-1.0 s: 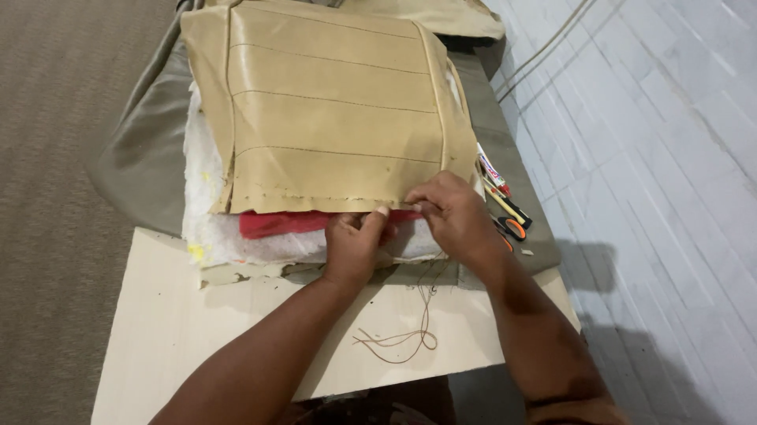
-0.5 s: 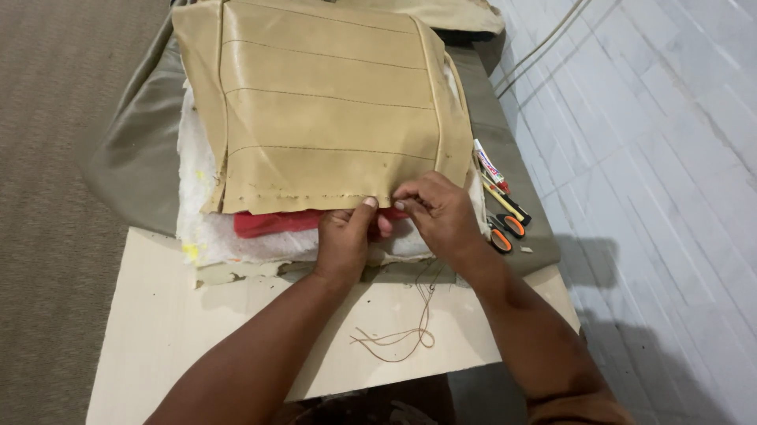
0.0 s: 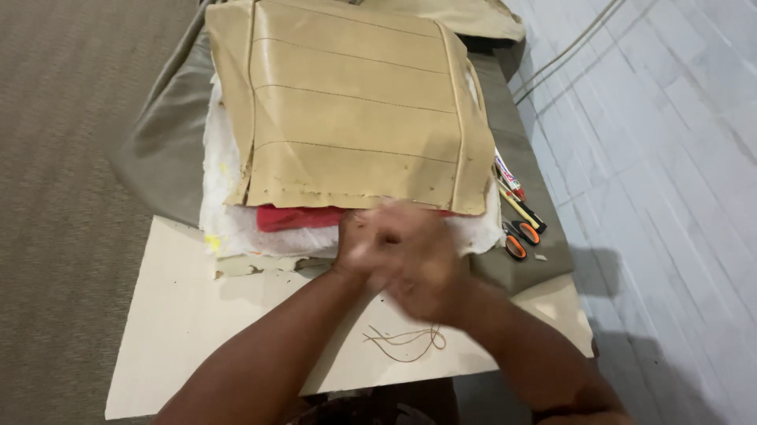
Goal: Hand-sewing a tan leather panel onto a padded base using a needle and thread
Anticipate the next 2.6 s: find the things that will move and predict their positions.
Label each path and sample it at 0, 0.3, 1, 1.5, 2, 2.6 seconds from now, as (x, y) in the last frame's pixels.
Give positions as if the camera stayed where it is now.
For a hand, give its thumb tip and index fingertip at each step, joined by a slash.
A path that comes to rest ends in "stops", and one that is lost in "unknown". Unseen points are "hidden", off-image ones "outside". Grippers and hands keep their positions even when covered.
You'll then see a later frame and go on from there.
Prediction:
sewing needle with brown thread: (412, 204) (417, 205) (424, 204) (420, 203) (417, 202) (385, 200)
right hand: (378, 279)/(347, 263) (375, 308)/(347, 267) (376, 311)/(357, 258) (431, 213)/(434, 202) (425, 202)/(422, 199) (396, 196)/(387, 194)

